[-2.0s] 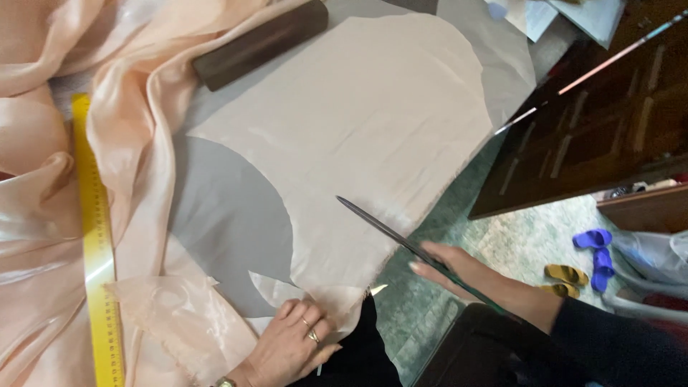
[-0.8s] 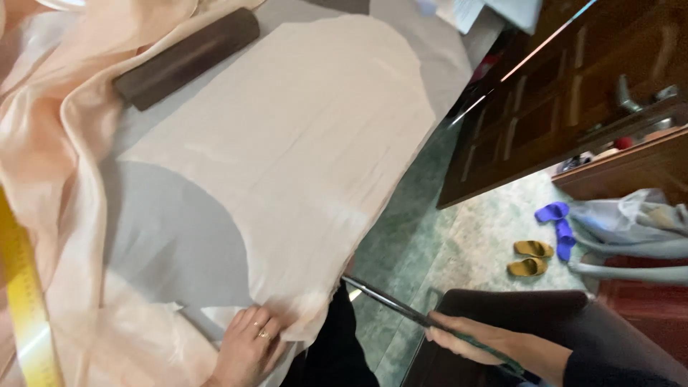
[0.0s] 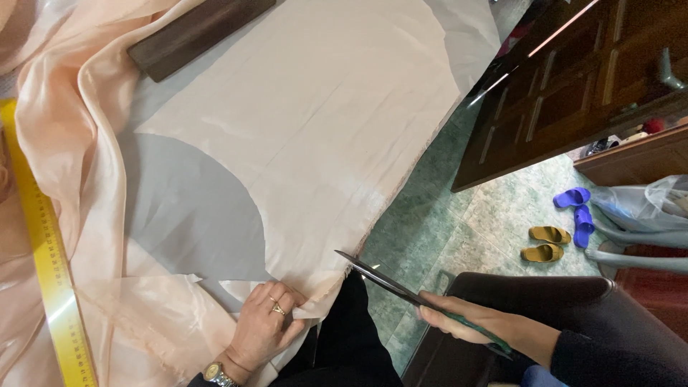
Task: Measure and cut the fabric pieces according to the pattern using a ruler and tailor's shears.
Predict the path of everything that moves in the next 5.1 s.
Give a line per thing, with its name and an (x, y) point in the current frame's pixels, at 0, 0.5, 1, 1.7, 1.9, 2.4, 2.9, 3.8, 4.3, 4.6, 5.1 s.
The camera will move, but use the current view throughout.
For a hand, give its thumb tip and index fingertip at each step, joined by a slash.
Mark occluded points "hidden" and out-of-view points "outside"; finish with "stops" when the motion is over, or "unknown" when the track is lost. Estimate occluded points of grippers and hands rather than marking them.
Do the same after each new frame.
green-handled tailor's shears: (425, 302) (408, 291) (385, 280) (343, 256) (336, 251) (335, 251) (325, 241) (271, 209) (232, 184) (213, 171) (210, 165)
shiny peach satin fabric: (70, 183) (68, 178) (56, 172) (53, 177) (59, 176) (56, 179) outside outside outside stops
left hand: (304, 313)/(301, 305) (308, 313)/(303, 304) (310, 317)/(299, 310) (306, 321)/(302, 313) (307, 320)/(300, 313) (308, 319)/(300, 313) (308, 315)/(303, 310) (317, 297)/(308, 303) (318, 294)/(312, 303) (324, 293)/(317, 299) (320, 302)/(316, 301)
right hand: (420, 310)/(417, 323) (396, 299)/(402, 315) (375, 287)/(365, 284) (328, 257)/(337, 247) (321, 256)/(325, 255) (322, 257)/(326, 248) (305, 240)/(315, 260) (246, 203)/(280, 230) (202, 174)/(244, 206) (179, 161)/(224, 198) (180, 160)/(223, 185)

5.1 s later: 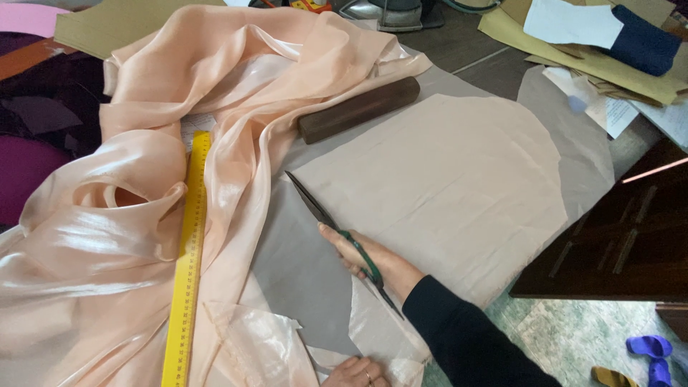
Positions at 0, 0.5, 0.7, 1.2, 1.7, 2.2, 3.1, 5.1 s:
green-handled tailor's shears: (340, 232) (411, 326) (366, 363) (304, 266) (255, 209) (340, 174) (515, 194) (549, 64)
shiny peach satin fabric: (172, 191) (174, 209) (175, 216) (167, 239) (162, 223) (204, 187) (483, 39) (483, 39)
left hand: outside (319, 364)/(316, 358) (318, 351)/(319, 342) outside (119, 210)/(100, 206) (168, 265)/(114, 244) (304, 279)/(293, 258) (363, 242)/(348, 233)
right hand: (319, 222)/(343, 251) (392, 338)/(392, 347) (344, 383)/(351, 371) (282, 285)/(292, 289) (232, 234)/(245, 226) (331, 191)/(344, 195) (502, 201)/(510, 202) (557, 78)/(552, 66)

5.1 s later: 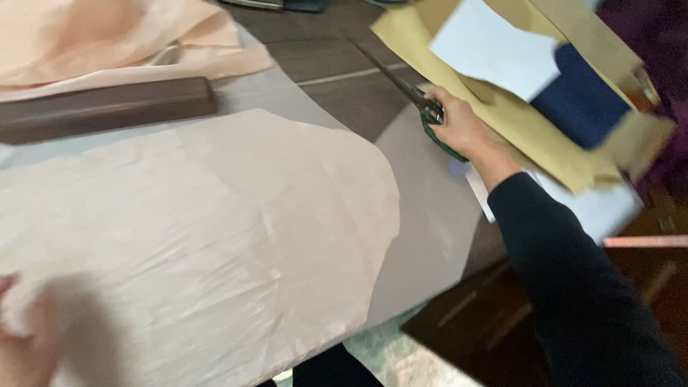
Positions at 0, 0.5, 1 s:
green-handled tailor's shears: (421, 101) (494, 303) (461, 370)
left hand: (41, 295)/(15, 280) (319, 279)/(337, 247) (339, 302)/(345, 268)
right hand: (428, 123)/(425, 105) (484, 298)/(481, 322) (468, 367)/(443, 379)

